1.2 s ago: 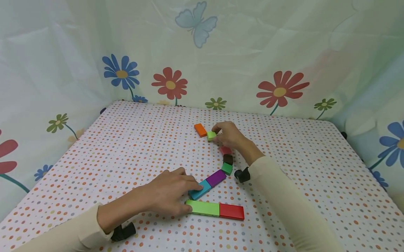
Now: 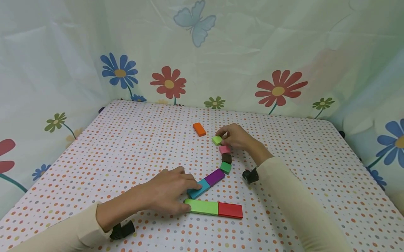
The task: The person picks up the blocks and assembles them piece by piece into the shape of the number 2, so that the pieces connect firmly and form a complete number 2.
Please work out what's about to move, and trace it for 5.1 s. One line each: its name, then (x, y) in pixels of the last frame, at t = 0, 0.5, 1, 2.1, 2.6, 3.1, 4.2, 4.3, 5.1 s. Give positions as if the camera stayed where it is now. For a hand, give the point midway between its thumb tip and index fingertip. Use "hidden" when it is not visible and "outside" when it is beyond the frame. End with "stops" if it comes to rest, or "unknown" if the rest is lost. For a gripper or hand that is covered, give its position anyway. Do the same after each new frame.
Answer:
small lime green square block: (217, 140) (218, 141) (218, 141) (218, 143) (217, 142) (216, 141) (238, 142) (241, 143) (246, 148)
left hand: (205, 198) (205, 198) (205, 198) (205, 198) (204, 198) (205, 199) (206, 197) (209, 195) (212, 171)
right hand: (227, 140) (229, 140) (229, 140) (229, 139) (225, 141) (223, 141) (246, 141) (249, 142) (251, 147)

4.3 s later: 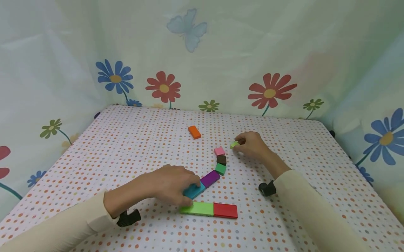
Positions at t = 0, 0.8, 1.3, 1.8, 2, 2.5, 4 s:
left hand: (204, 196) (207, 172) (204, 145) (202, 132) (202, 130) (204, 134) (204, 137)
right hand: (243, 144) (245, 148) (236, 163) (222, 194) (221, 197) stops

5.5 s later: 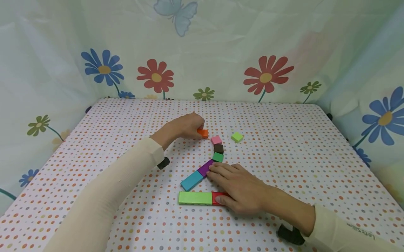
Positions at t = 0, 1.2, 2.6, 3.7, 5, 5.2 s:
small lime green square block: (237, 137) (237, 137) (237, 137) (237, 138) (209, 129) (205, 128)
left hand: (209, 135) (211, 137) (242, 135) (244, 138) (217, 129) (212, 129)

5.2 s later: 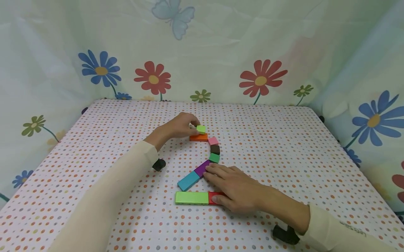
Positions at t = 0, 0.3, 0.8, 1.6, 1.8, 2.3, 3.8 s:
small lime green square block: (201, 130) (197, 130) (191, 130) (185, 133) (184, 133) (184, 135) (185, 137)
left hand: (209, 130) (205, 130) (199, 131) (192, 134) (192, 136) (192, 137) (193, 139)

